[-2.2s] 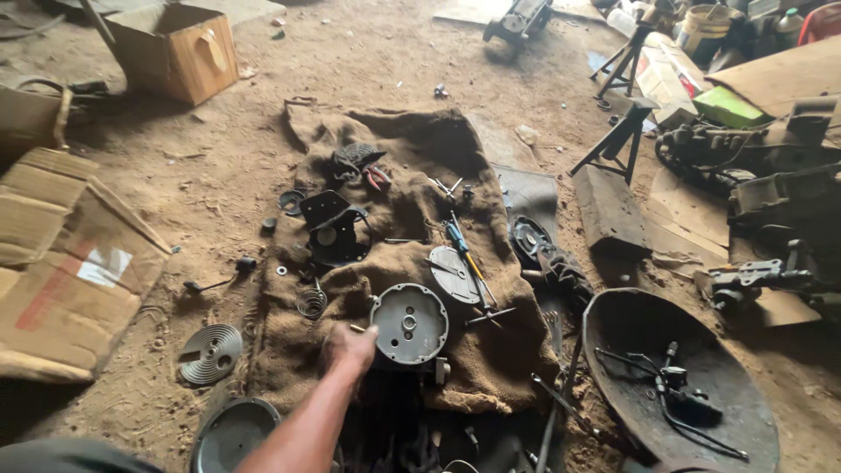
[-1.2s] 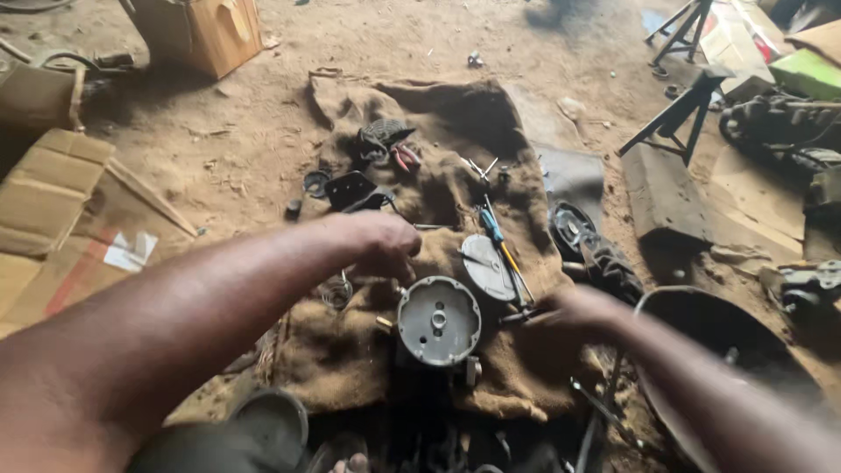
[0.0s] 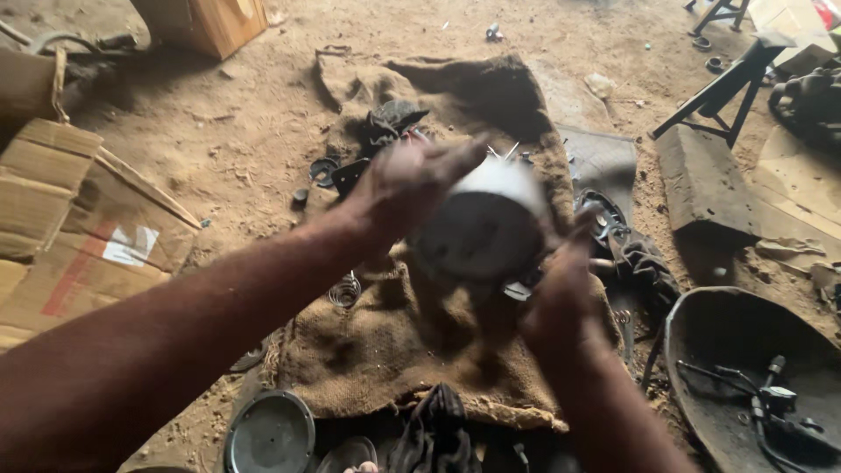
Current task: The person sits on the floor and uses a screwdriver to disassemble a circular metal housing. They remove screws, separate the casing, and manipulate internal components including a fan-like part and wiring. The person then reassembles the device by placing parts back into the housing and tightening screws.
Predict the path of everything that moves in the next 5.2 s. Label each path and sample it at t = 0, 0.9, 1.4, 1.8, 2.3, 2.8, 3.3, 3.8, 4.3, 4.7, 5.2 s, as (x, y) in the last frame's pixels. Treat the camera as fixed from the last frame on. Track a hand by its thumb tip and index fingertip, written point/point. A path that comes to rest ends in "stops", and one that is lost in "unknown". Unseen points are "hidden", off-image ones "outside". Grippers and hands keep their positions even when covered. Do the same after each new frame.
round metal housing: (480, 223) (449, 295) (426, 378) (424, 380) (424, 368) (417, 340) (413, 319) (457, 362) stops
spiral-grooved metal disc: (247, 359) (247, 359) (247, 359) (247, 359) (247, 359) (247, 359) (247, 359) (237, 339) (330, 330) (397, 371) (456, 343)
dark cleaning rag: (435, 431) (435, 431) hidden hidden hidden hidden hidden (463, 444) (413, 431) (427, 424) (452, 424)
left hand: (479, 143)/(473, 164) (409, 268)/(412, 273) (390, 315)/(385, 316) (386, 334)/(379, 336) (376, 334)/(361, 351) (308, 294)/(296, 292) (250, 330)/(266, 300) (236, 325)/(236, 320) (338, 302)/(337, 300) (387, 339)/(394, 345) (452, 358)/(454, 355)
right hand: (598, 219)/(517, 220) (498, 296)/(475, 297) (472, 349)/(472, 361) (476, 359)/(476, 366) (481, 341)/(486, 338) (461, 354)/(477, 337) (466, 371)/(484, 355) (464, 414)/(465, 392) (434, 422)/(437, 415) (449, 370)/(446, 366) (462, 356)/(482, 318)

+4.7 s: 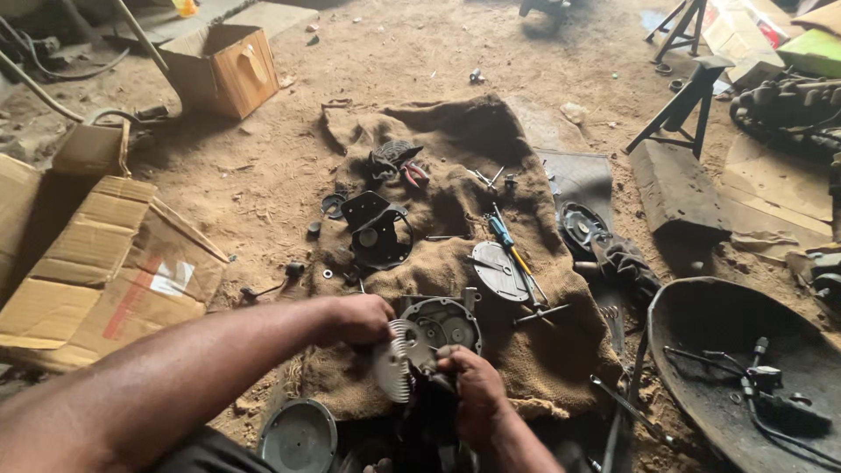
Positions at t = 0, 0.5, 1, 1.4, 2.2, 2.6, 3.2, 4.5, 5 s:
spiral-grooved metal disc: (401, 360) (452, 331) (457, 302) (418, 312) (395, 306) (417, 300) (429, 308) hidden (389, 300)
dark cleaning rag: (431, 410) (455, 408) (472, 405) (472, 405) (431, 351) (434, 312) (461, 278) (423, 268) (458, 445)
left hand: (391, 335)/(398, 341) (449, 348)/(452, 347) (457, 309)/(438, 269) (453, 279)/(441, 274) (400, 254)/(417, 313) (439, 241)/(474, 295) (432, 243)/(468, 284) (430, 222)/(455, 251) (404, 237)/(396, 263)
right hand: (447, 357)/(444, 354) (458, 346)/(474, 312) (483, 300)/(474, 303) (478, 327)/(483, 347) (454, 325)/(438, 316) (399, 330)/(413, 309) (457, 281)/(464, 273) (404, 296)/(416, 274) (415, 389)/(425, 353)

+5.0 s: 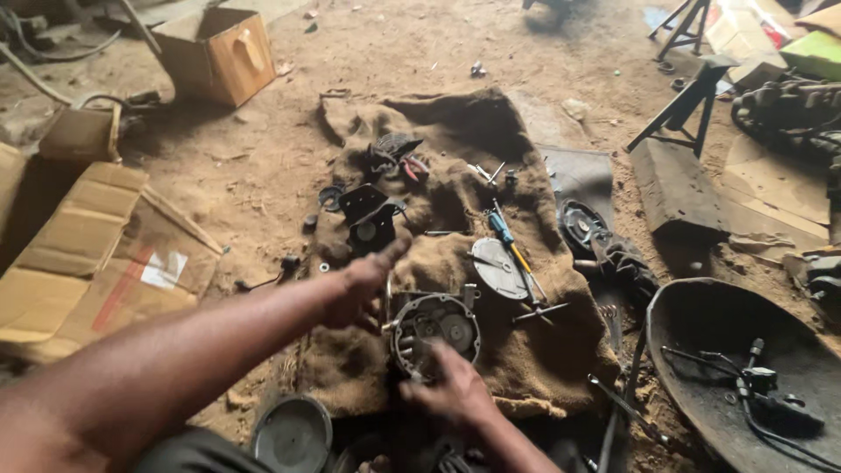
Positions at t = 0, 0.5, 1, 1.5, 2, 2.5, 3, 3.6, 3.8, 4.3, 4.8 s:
spiral-grooved metal disc: (388, 297) (431, 327) (444, 324) (466, 352) (424, 333) (430, 336) (427, 343) (427, 343) hidden hidden hidden
left hand: (404, 233)/(395, 259) (405, 301)/(399, 310) (411, 346)/(405, 348) (352, 326)/(345, 323) (312, 313)/(304, 308) (330, 307)/(323, 299) (348, 310)/(343, 306) (430, 218)/(427, 211) (445, 237)/(438, 225) (439, 243)/(439, 236) (438, 239)/(437, 234)
right hand: (413, 387)/(423, 350) (455, 334)/(450, 321) (469, 325)/(467, 311) (480, 334)/(480, 322) (439, 327)/(443, 294) (417, 366)/(456, 315) (466, 318)/(489, 299) (511, 191)/(504, 188) (495, 186)/(484, 185) (485, 195)/(483, 196) (507, 204)/(498, 206)

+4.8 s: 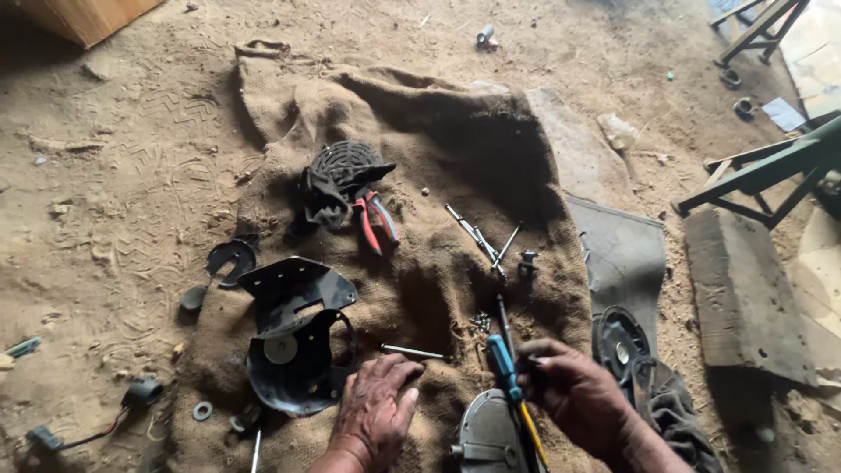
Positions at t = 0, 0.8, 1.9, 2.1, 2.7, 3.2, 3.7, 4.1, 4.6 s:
blue-handled screwdriver: (505, 367) (505, 367) (505, 367) (505, 367) (505, 367) (505, 367) (505, 367) (514, 407) (533, 407)
right hand: (542, 356)/(524, 349) (494, 339)/(493, 329) (483, 316)/(493, 312) (492, 317)/(496, 316) (516, 302)/(508, 299) (547, 321)/(536, 320) (521, 311)/(516, 309) (501, 332)/(506, 291) (545, 351)/(560, 329)

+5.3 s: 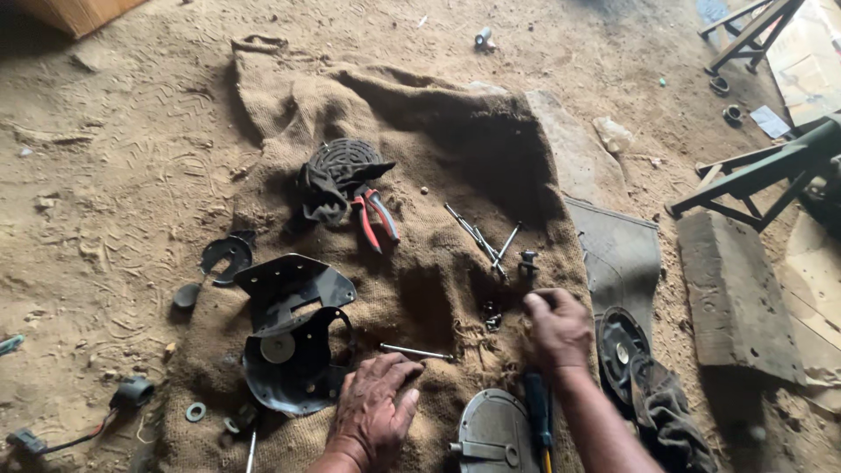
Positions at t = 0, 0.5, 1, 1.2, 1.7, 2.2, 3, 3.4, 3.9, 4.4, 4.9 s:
left hand: (414, 396)/(418, 366) (417, 393)/(418, 363) (417, 394)/(419, 364) (418, 393)/(420, 362) (418, 394)/(421, 365) (418, 393)/(419, 364) (417, 393)/(418, 362) (417, 393)/(418, 360) (481, 315)/(479, 305) (481, 304)/(481, 296) (478, 306)/(477, 298)
right hand: (529, 298)/(528, 300) (490, 311)/(496, 299) (534, 293)/(526, 295) (522, 306)/(521, 307) (520, 314)/(510, 305) (524, 320)/(518, 309) (467, 362)/(464, 338) (464, 369)/(460, 346) (461, 362)/(464, 351) (472, 369)/(465, 353) (471, 365)/(468, 353)

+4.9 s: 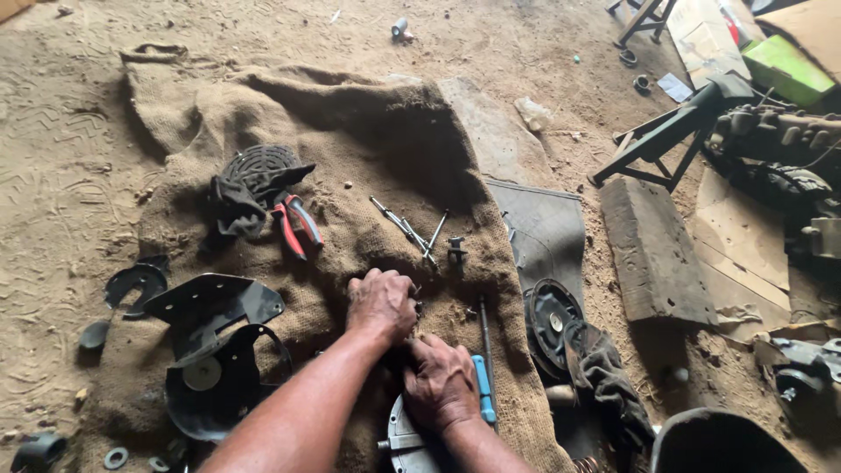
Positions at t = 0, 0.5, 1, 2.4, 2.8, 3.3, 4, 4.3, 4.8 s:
left hand: (409, 302)/(408, 295) (444, 293)/(440, 278) (451, 291)/(452, 288) (400, 303)/(387, 300) (403, 307)/(381, 299) (428, 293)/(418, 283) (420, 291)/(415, 290) (365, 279)/(379, 285) (387, 316)/(395, 300)

